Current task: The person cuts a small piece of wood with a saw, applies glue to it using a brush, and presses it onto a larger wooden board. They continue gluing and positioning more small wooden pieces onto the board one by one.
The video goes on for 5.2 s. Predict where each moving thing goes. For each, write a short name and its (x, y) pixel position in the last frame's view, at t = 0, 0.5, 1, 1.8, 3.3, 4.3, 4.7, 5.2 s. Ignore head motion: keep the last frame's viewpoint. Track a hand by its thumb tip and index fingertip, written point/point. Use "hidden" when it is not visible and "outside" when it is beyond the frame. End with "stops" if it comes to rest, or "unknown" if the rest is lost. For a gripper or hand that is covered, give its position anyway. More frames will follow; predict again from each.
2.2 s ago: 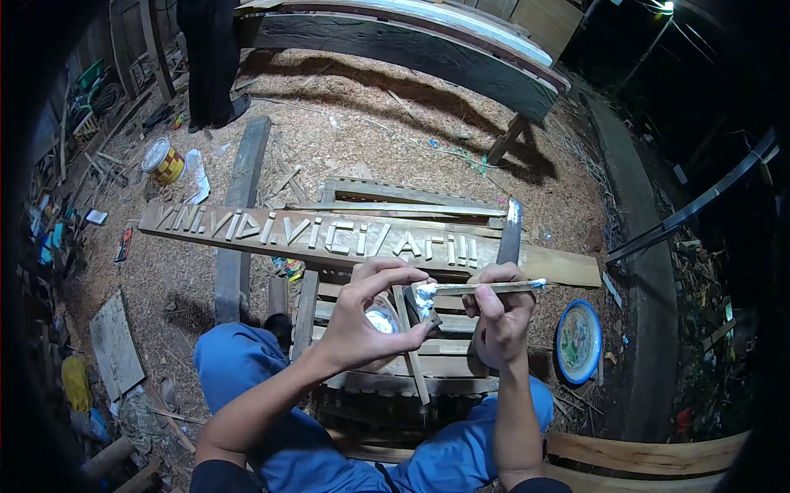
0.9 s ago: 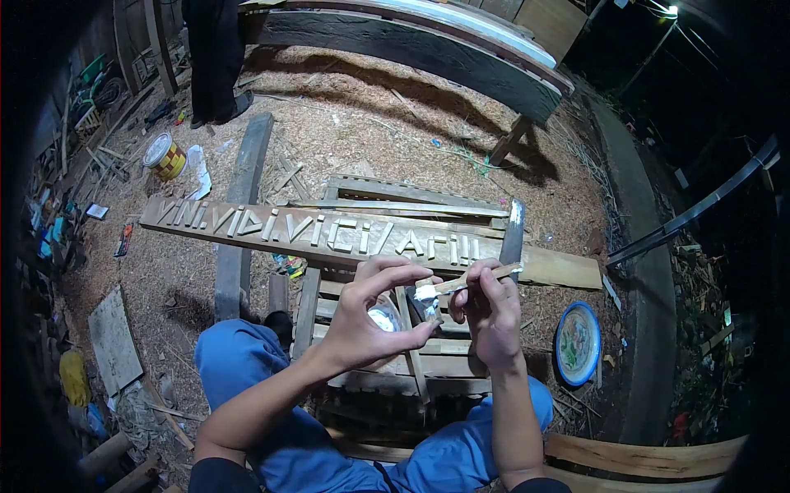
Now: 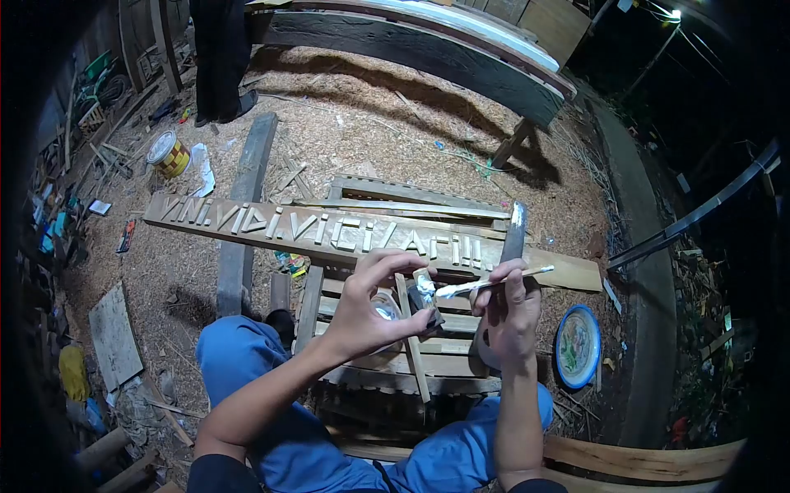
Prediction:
small wooden piece: (425, 288) (437, 303) (435, 300) stops
left hand: (422, 312)/(422, 262) (424, 319)/(435, 281) (425, 320)/(434, 280) (427, 317)/(430, 274) stops
right hand: (519, 269)/(493, 271) (501, 266)/(484, 275) (500, 264)/(483, 274) (515, 264)/(495, 274) (497, 274)/(482, 279) (504, 276)/(486, 282) (503, 278)/(485, 282) (513, 277)/(494, 280)

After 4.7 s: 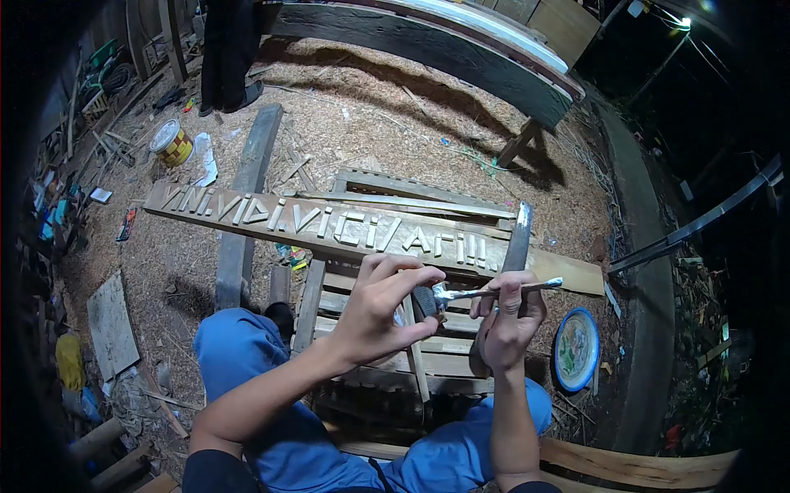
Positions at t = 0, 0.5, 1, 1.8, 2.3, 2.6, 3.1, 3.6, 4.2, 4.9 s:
thin wooden glue applicator stick: (499, 290) (506, 287) (505, 290) (510, 291) (506, 290) (505, 292) (511, 298) stops
right hand: (512, 279)/(493, 282) (522, 279)/(501, 281) (520, 281)/(501, 281) (521, 284)/(504, 283) (520, 283)/(501, 282) (514, 285)/(500, 286) (516, 290)/(503, 288) (507, 299)/(500, 291) (510, 298)/(496, 290) (518, 299)/(497, 294)

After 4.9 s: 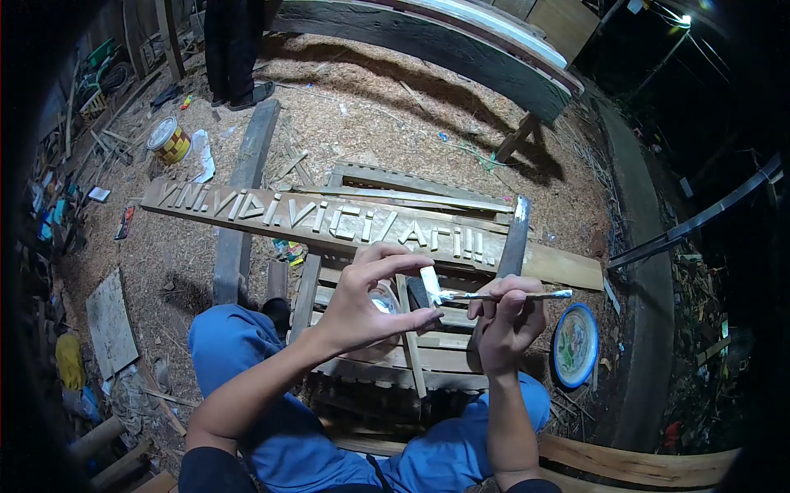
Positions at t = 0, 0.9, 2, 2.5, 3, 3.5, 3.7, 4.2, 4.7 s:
small wooden piece: (431, 286) (434, 299) (432, 298) (430, 295) (433, 300) (431, 296) (431, 304) stops
left hand: (428, 314)/(428, 262) (426, 328)/(437, 271) (429, 325)/(429, 273) (427, 321)/(423, 272) (427, 329)/(429, 278) stops
right hand: (514, 292)/(493, 288) (530, 288)/(503, 283) (517, 284)/(493, 284) (525, 281)/(494, 286) (522, 276)/(493, 285) (519, 272)/(492, 284) (533, 271)/(503, 281) (509, 284)/(484, 289) (511, 285)/(485, 292)

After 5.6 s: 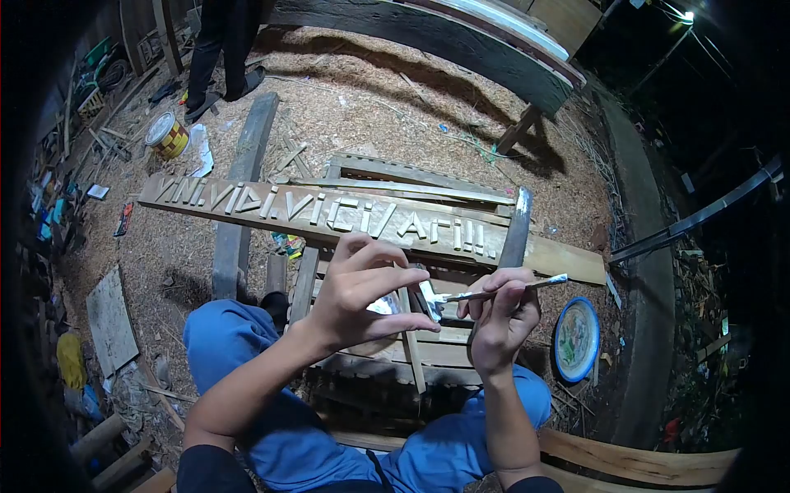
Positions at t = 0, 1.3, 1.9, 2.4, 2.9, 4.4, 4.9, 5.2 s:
small wooden piece: (430, 299) (429, 295) (424, 288) (413, 268) (423, 270) (413, 251) (395, 244) (388, 242)
thin wooden glue applicator stick: (500, 288) (509, 281) (483, 278) (457, 271) (464, 281) (438, 290) (452, 287) (464, 267)
left hand: (426, 326)/(424, 274) (427, 321)/(424, 265) (423, 324)/(423, 258) (409, 292)/(411, 242) (416, 289)/(428, 243) (409, 266)/(406, 229) (406, 267)/(390, 219) (404, 272)/(381, 211)
right hand: (517, 282)/(490, 279) (542, 274)/(508, 271) (515, 269)/(476, 252) (482, 285)/(453, 248) (475, 302)/(472, 258) (426, 312)/(433, 271) (448, 309)/(449, 273) (486, 266)/(460, 251)

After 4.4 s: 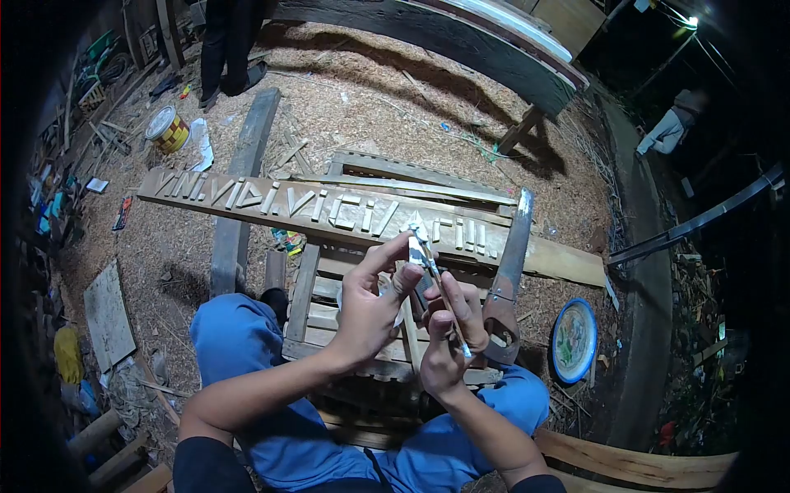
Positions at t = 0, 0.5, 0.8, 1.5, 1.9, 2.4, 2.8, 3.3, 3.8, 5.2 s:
small wooden piece: (417, 250) (399, 243) (393, 241) (428, 273) (426, 272) (425, 270) stops
thin wooden glue applicator stick: (442, 290) (455, 288) (467, 267) (474, 265) (470, 265) (486, 265) (475, 265) (478, 265) (484, 263) (488, 285)
left hand: (413, 265)/(410, 228) (410, 266)/(394, 217) (408, 271)/(386, 209) (427, 303)/(420, 239) stops
right hand: (430, 311)/(438, 271) (452, 308)/(453, 272) (491, 266)/(464, 251) (494, 261)/(476, 253) (492, 265)/(476, 254) (501, 268)/(485, 255) (493, 267)/(478, 253) (493, 265)/(477, 253) (501, 265)/(486, 255) (505, 280)/(492, 273)

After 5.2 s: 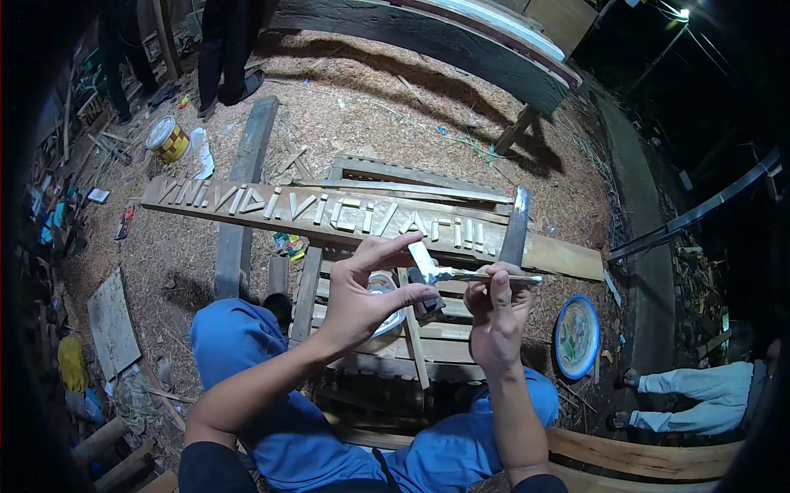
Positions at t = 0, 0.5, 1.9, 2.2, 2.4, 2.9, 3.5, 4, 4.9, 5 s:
small wooden piece: (422, 261) (358, 223) (485, 283) (489, 288) (494, 286) (490, 280) (489, 286) (485, 280) (540, 261) (532, 271)
thin wooden glue applicator stick: (484, 276) (417, 291) (422, 258) (422, 258) (422, 258) (422, 258) hidden hidden hidden hidden
left hand: (428, 292)/(421, 232) (368, 247)/(351, 202) (483, 313)/(493, 254) (484, 317)/(500, 261) (484, 316)/(504, 261) (479, 310)/(496, 254) (483, 314)/(493, 261) (481, 305)/(494, 256) (471, 267)/(484, 226) (470, 265)/(482, 229)
right hand: (501, 272)/(489, 266) (417, 288)/(410, 289) (496, 287)/(478, 284) (502, 289)/(487, 286) (509, 283)/(494, 279) (507, 279)/(494, 273) (504, 285)/(487, 274) (499, 285)/(482, 272) (523, 240)/(522, 236) (515, 248)/(514, 245)

